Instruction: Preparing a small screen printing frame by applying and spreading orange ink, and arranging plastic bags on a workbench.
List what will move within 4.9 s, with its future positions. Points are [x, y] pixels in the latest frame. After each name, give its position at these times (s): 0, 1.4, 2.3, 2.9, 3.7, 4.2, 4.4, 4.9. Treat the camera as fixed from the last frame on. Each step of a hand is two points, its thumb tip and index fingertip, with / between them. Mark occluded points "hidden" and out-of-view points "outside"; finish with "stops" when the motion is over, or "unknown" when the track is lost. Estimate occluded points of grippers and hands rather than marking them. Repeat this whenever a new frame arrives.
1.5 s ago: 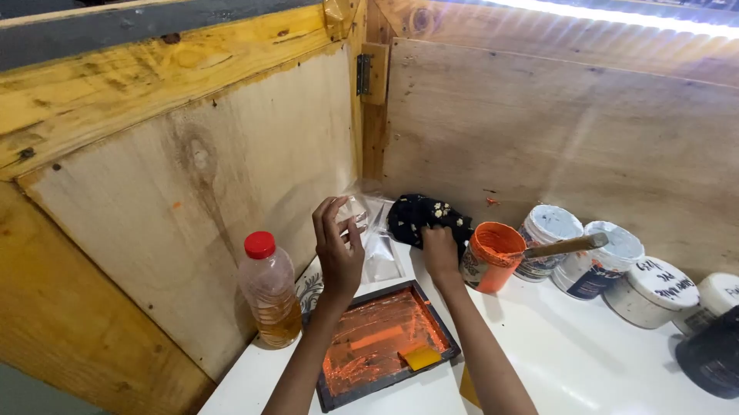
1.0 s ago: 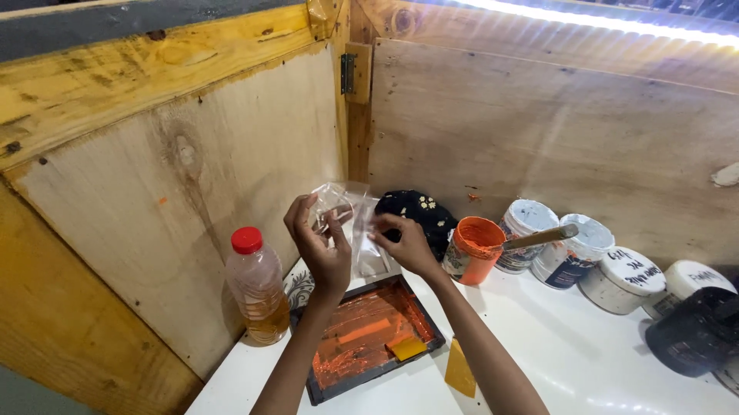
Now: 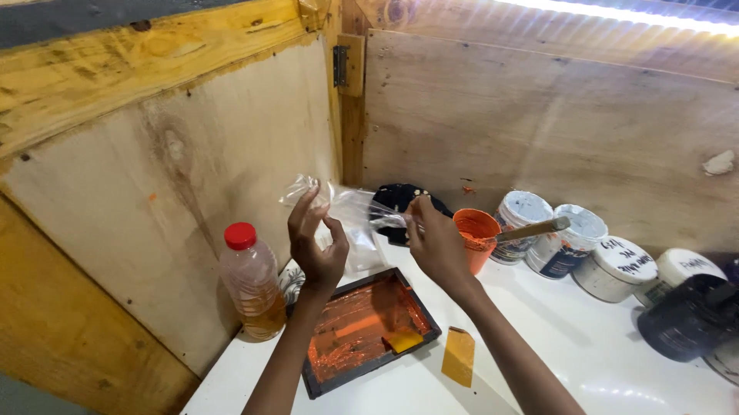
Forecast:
clear plastic bag: [352, 209] [606, 413] outside outside outside outside outside outside
left hand: [326, 211]/[326, 205] [494, 395]/[497, 375] outside/[529, 374] [555, 411]/[538, 358] [562, 392]/[555, 353] [518, 403]/[511, 350] [407, 375]/[392, 324] [326, 379]/[287, 343]
right hand: [409, 222]/[407, 215] [660, 405]/[660, 400] [563, 406]/[565, 360] outside/[659, 381] outside/[659, 383] outside/[658, 384] [658, 407]/[662, 373] [419, 307]/[420, 303]

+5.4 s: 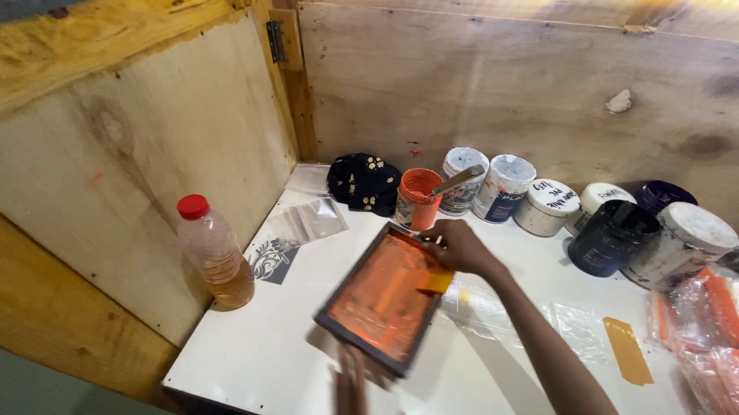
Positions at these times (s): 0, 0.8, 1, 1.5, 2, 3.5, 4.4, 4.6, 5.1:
screen printing frame: [387, 297] [436, 311] [438, 312] [440, 312] stops
yellow squeegee: [436, 280] [470, 287] [471, 287] stops
black floral cloth: [364, 182] [364, 182] [364, 182] [364, 182] [364, 182] [366, 201] [362, 192] stops
wooden-handled palette knife: [453, 181] [453, 181] [453, 181] [453, 181] [453, 181] [453, 181] [453, 181] [453, 181] [440, 169]
left hand: [360, 372]/[356, 351] [439, 391]/[450, 375] [446, 393]/[455, 375] [455, 395]/[462, 379] [403, 330]/[399, 294] [372, 246]/[374, 236] [354, 228]/[328, 203] [355, 229]/[343, 209] [355, 235]/[347, 216]
right hand: [424, 244]/[415, 236] [454, 254]/[439, 248] [455, 255]/[439, 249] [457, 255]/[439, 249] [456, 246]/[447, 238] [374, 243]/[370, 236] [420, 236]/[412, 226] [457, 209]/[470, 186] [438, 167]/[439, 147]

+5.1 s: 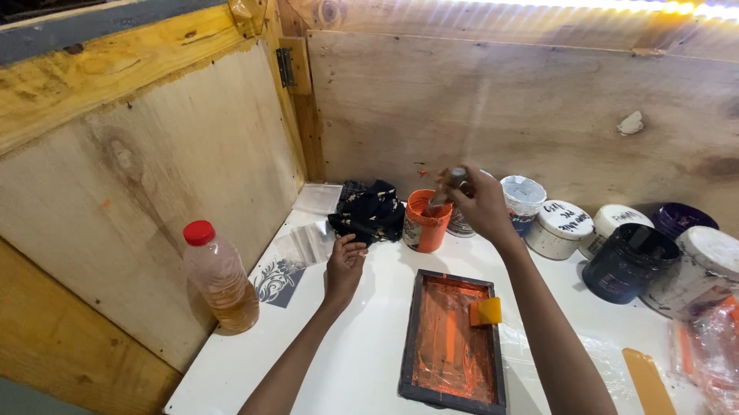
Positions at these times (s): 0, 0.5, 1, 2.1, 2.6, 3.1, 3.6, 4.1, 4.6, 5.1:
orange ink jar: [426, 221] [426, 221] [426, 221] [426, 222] [438, 228] [439, 229] [438, 233] stops
wooden-handled palette knife: [447, 190] [447, 175] [490, 172] [512, 204] [526, 204] [526, 207] [531, 208] [539, 208] [545, 206] [551, 203]
left hand: [360, 256]/[353, 236] [360, 256]/[351, 236] [361, 255]/[352, 237] [403, 237]/[379, 212] [397, 225]/[385, 210] [408, 216]/[400, 204] [398, 216]/[395, 205] stops
right hand: [444, 189]/[445, 169] [451, 149]/[451, 137] [524, 139]/[527, 134] [585, 200]/[605, 198] [601, 200]/[621, 200] [598, 196]/[615, 197] [605, 196]/[619, 197] [613, 199]/[631, 200] [632, 201]/[630, 217] [640, 201]/[638, 218]

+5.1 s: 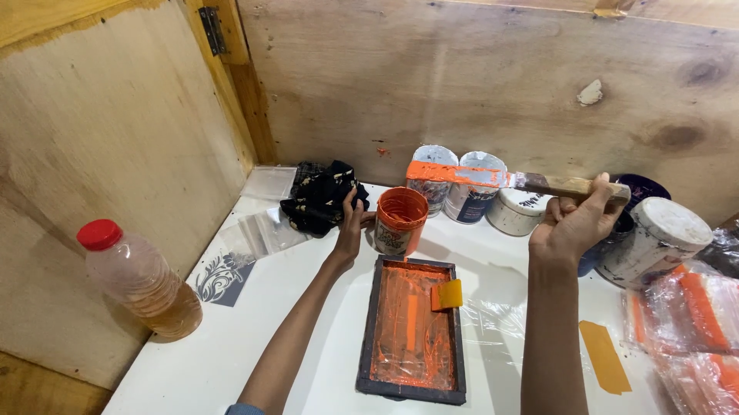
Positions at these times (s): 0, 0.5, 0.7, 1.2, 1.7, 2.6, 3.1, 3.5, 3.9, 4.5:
wooden-handled palette knife: [515, 180] [536, 171] [556, 170] [544, 195] [494, 210] [449, 223] [441, 227] [439, 227] [453, 223] [493, 215]
right hand: [603, 176]/[600, 194] [638, 176]/[628, 199] [670, 177]/[656, 196] [649, 161]/[646, 175] [556, 151]/[570, 159] [461, 174]/[470, 163] [447, 179]/[456, 167] [442, 183]/[453, 171] [471, 169]/[482, 161] [544, 152]/[563, 173]

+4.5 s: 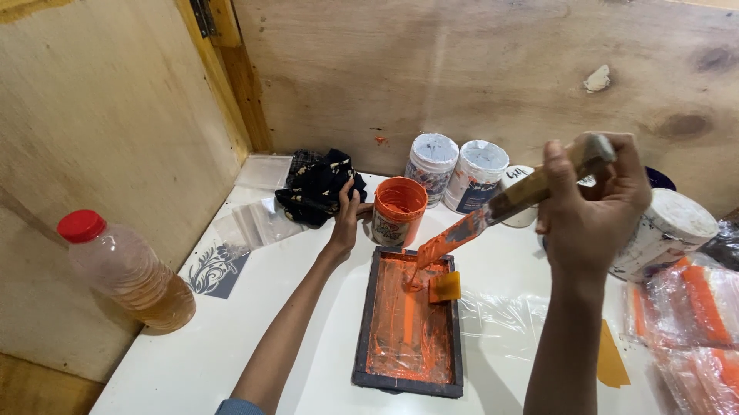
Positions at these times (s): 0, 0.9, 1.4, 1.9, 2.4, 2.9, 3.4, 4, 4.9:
wooden-handled palette knife: [497, 209] [564, 199] [577, 193] [582, 192] [588, 191] [589, 189] [554, 180] [509, 174] [445, 179]
left hand: [355, 192]/[353, 179] [356, 192]/[353, 179] [356, 192]/[353, 179] [356, 192]/[353, 179] [356, 192]/[353, 179] [356, 192]/[353, 179] [355, 192]/[353, 179] [355, 191]/[353, 179] [371, 194]/[358, 179]
right hand: [553, 142]/[573, 164] [686, 147]/[678, 182] [706, 154]/[695, 184] [709, 158]/[689, 186] [712, 163]/[698, 188] [712, 164]/[693, 189] [674, 160]/[662, 181] [607, 154]/[603, 170] [475, 157]/[495, 146]

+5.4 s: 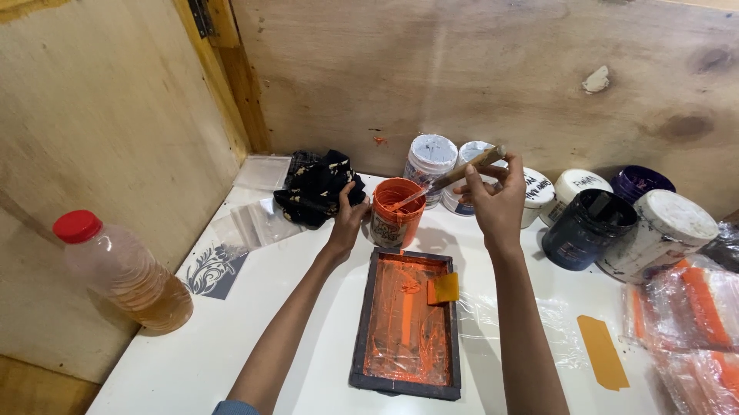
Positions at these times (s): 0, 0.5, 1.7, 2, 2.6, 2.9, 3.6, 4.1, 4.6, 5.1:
orange ink jar: [397, 214] [397, 214] [396, 214] [396, 216] [397, 214] [397, 210] [392, 194] stops
wooden-handled palette knife: [441, 183] [427, 177] [433, 203] stops
black ink spatula: hidden hidden hidden [602, 205] [687, 202] [695, 218] [633, 210] [623, 217] [621, 219] [618, 222]
left hand: [371, 196]/[357, 181] [376, 197]/[387, 190] [382, 212]/[383, 197] [390, 238]/[385, 199] [388, 236]/[388, 198] [391, 230]/[384, 195] [382, 208]/[360, 190] [360, 201]/[353, 190] [341, 233]/[346, 226] [378, 283]/[379, 246]
right hand: [472, 168]/[490, 150] [452, 165]/[465, 142] [544, 181]/[549, 168] [606, 198]/[609, 197] outside outside [645, 206]/[646, 217] [632, 223]/[639, 194] [555, 199]/[545, 188] [458, 270]/[449, 250]

